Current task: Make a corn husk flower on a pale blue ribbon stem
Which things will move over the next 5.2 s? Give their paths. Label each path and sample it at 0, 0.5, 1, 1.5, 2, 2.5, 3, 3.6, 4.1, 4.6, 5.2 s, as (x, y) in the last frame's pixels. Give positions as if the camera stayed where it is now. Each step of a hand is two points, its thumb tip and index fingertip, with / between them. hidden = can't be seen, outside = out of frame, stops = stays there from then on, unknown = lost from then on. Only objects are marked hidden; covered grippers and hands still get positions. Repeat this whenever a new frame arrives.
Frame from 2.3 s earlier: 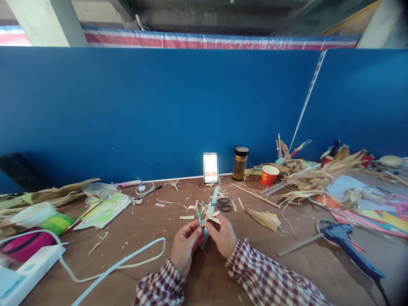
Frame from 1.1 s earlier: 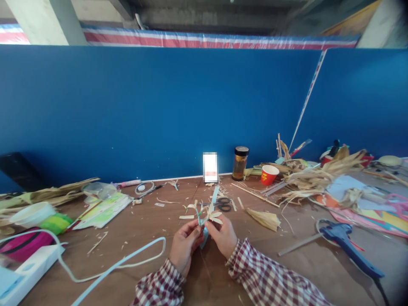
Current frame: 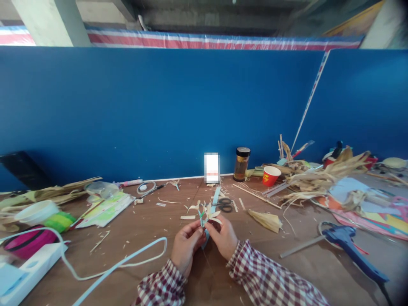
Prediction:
corn husk flower with pale blue stem: (210, 216) (209, 217) (201, 226) (197, 223) (191, 220) stops
left hand: (205, 228)/(203, 222) (204, 228)/(202, 222) (206, 229)/(205, 224) (206, 230)/(206, 224) (205, 228)/(204, 225) (204, 226)/(204, 230) (204, 226)/(204, 226) (206, 228)/(204, 226) (203, 225)/(199, 227) (205, 226)/(202, 227) (207, 229)/(202, 224)

